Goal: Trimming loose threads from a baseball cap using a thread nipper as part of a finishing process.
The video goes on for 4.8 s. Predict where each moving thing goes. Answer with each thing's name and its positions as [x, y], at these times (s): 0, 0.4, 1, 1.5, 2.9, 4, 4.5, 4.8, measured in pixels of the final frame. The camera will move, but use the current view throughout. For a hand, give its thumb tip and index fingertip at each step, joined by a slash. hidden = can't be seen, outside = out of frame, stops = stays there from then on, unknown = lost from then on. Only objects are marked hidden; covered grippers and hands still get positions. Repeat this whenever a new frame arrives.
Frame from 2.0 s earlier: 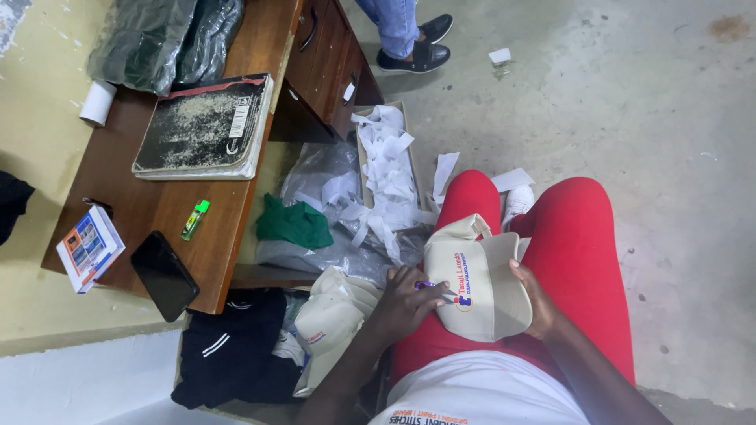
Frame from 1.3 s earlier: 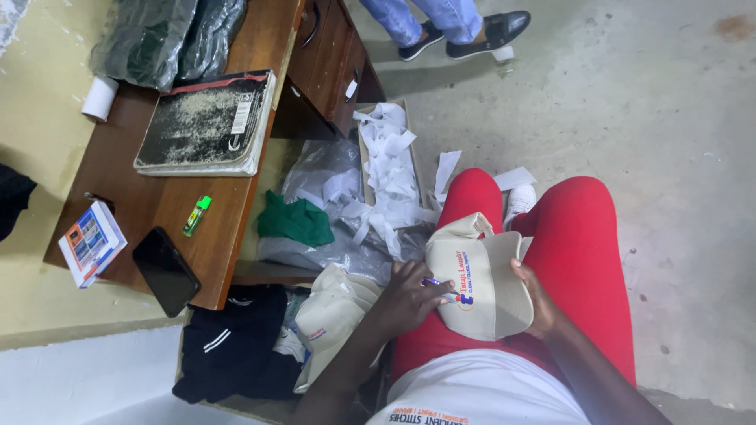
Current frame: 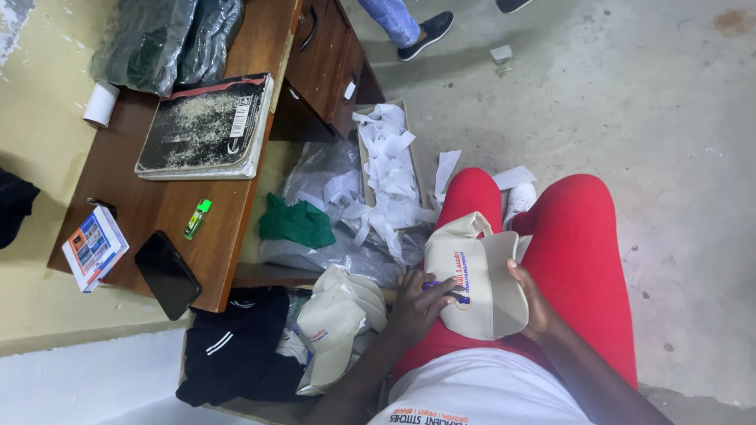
purple thread nipper: [439, 286] [436, 286] [442, 292] [443, 297] [444, 292] [443, 288] [458, 287] [446, 286]
right hand: [508, 247]/[469, 264] [513, 261]/[476, 262] [507, 262]/[471, 254] [506, 258]/[474, 256] [512, 262]/[474, 259] [504, 277]/[471, 270] [501, 279]/[471, 272] [507, 292]/[480, 266]

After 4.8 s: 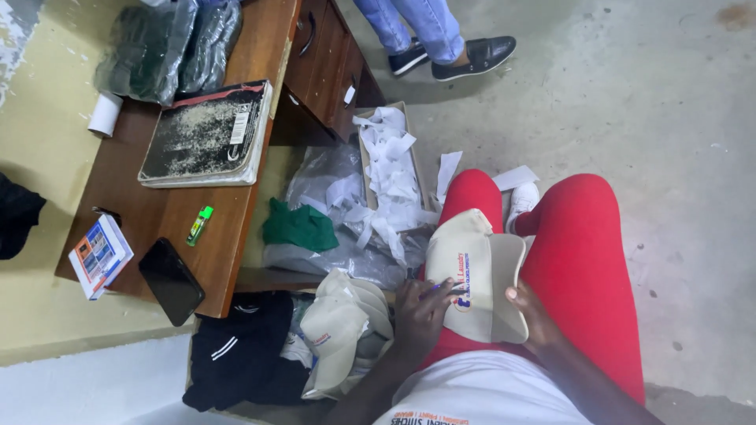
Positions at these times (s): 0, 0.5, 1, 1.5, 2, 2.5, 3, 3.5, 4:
right hand: [507, 292]/[481, 265] [504, 295]/[476, 272] [506, 298]/[479, 271] [507, 296]/[483, 274] [505, 297]/[484, 277] [505, 303]/[477, 279] [507, 303]/[476, 285] [504, 324]/[482, 286] [497, 334]/[488, 287]

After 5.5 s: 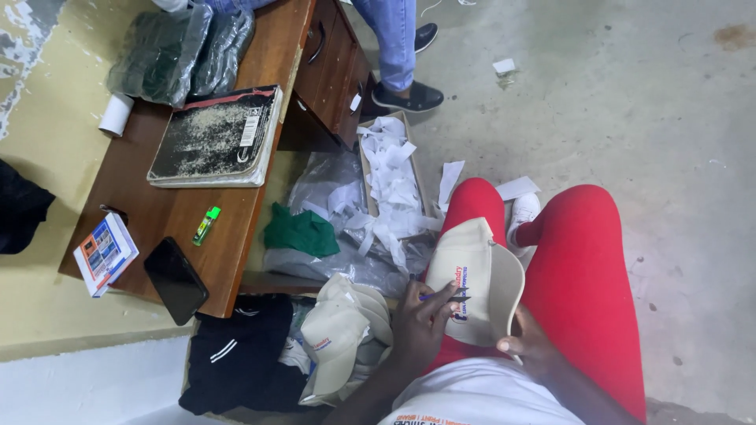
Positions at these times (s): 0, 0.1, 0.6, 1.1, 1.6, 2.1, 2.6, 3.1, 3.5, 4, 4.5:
beige embroidered baseball cap: [475, 284] [474, 283] [475, 285] [475, 286] [477, 287] [474, 289] [464, 299] [463, 294] [476, 287] stops
purple thread nipper: [443, 297] [440, 295] [440, 291] [441, 291] [440, 285] [430, 286] [461, 260] [426, 220] [415, 286] [462, 334] [464, 329]
left hand: [449, 303]/[453, 285] [447, 301]/[448, 280] [448, 295]/[450, 280] [446, 295]/[452, 282] [445, 292]/[446, 272] [423, 278]/[427, 301] [476, 284]/[483, 263] [446, 224]/[444, 225] [439, 292]/[439, 307] [466, 320]/[484, 301] [455, 322]/[479, 297]
right hand: [497, 344]/[489, 295] [496, 345]/[488, 296] [498, 343]/[488, 295] [499, 343]/[486, 294] [500, 358]/[493, 312] [498, 368]/[490, 312] [495, 387]/[465, 315] [500, 387]/[468, 320] [514, 312]/[489, 291] [519, 280]/[490, 278] [521, 281]/[487, 278]

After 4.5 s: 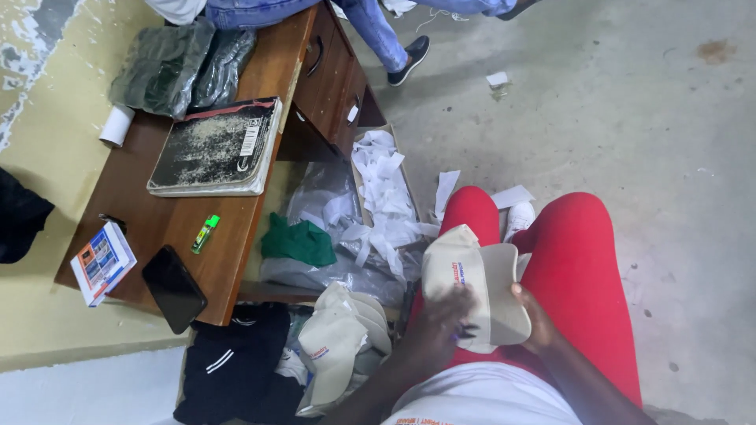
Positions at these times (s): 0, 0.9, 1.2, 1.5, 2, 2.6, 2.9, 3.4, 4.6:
beige embroidered baseball cap: [475, 290] [477, 294] [484, 281] [475, 279] [469, 274] [474, 263] [482, 261] [469, 272] [460, 295]
purple thread nipper: [461, 333] [455, 309] [442, 319] [427, 299] [388, 261] [386, 290] [407, 304] [400, 294] [397, 238]
left hand: [451, 326]/[475, 301] [440, 307]/[470, 268] [461, 317]/[481, 292] [442, 296]/[442, 302] [402, 246]/[416, 245] [396, 279]/[407, 268] [427, 303]/[447, 294] [412, 291]/[431, 272] [411, 238]/[424, 246]
right hand: [516, 286]/[482, 283] [511, 323]/[483, 298] [502, 341]/[481, 312] [485, 379]/[485, 319] [499, 351]/[492, 306] [511, 300]/[502, 267] [519, 291]/[506, 262] [510, 291]/[488, 287] [503, 283]/[487, 281]

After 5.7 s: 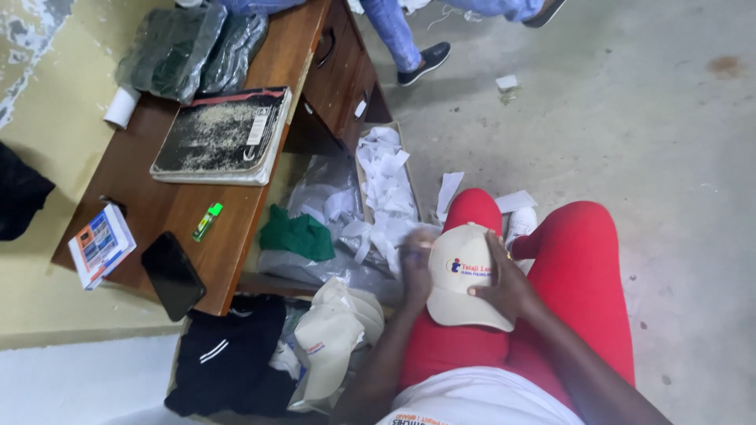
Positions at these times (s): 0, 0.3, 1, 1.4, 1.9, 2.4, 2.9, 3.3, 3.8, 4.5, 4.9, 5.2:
beige embroidered baseball cap: [468, 276] [467, 276] [476, 273] [483, 262] [489, 280] [484, 276] stops
left hand: [430, 242]/[432, 238] [445, 255]/[455, 264] [466, 226]/[470, 220] [440, 262]/[434, 239] [448, 274]/[440, 249] [452, 283]/[447, 257] [460, 291]/[455, 265] [461, 288]/[458, 268] [462, 286]/[460, 267] stops
right hand: [471, 293]/[490, 233] [468, 291]/[484, 235] [502, 318]/[487, 325] [510, 288]/[499, 268] [541, 291]/[496, 284] [505, 298]/[487, 266] [502, 295]/[484, 266] [505, 291]/[484, 269] [504, 291]/[483, 269] [507, 289]/[485, 268] stops

